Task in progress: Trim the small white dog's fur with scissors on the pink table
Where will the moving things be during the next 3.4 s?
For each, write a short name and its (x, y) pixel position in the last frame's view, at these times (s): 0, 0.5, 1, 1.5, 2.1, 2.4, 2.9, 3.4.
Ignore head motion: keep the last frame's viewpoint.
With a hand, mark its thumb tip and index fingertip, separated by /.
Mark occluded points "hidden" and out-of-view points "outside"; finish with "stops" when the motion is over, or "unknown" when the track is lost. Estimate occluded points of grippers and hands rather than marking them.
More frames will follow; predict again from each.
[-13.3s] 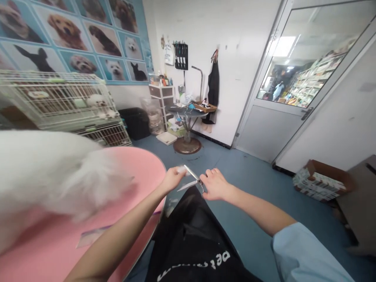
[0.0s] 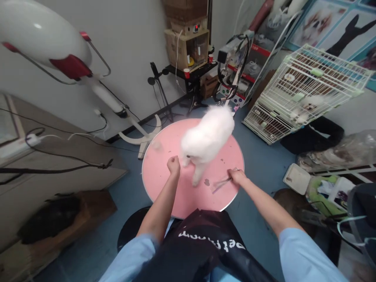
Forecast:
metal grooming scissors: (226, 179) (225, 191) (213, 166) (210, 179) (190, 168) (189, 157) (194, 160) (200, 164)
purple grooming comb: (221, 186) (216, 172) (222, 141) (214, 143) (203, 144) (199, 145) (156, 158) (229, 174)
small fluffy white dog: (209, 137) (209, 135) (210, 134) (211, 134) (213, 135) (214, 137) (214, 140) (216, 140)
right hand: (232, 179)/(228, 176) (226, 186)/(224, 184) (215, 158)/(212, 153) (214, 175)/(210, 172) (199, 170)/(196, 170) (188, 163)/(187, 163) (175, 160)/(175, 159) (201, 163)/(209, 160)

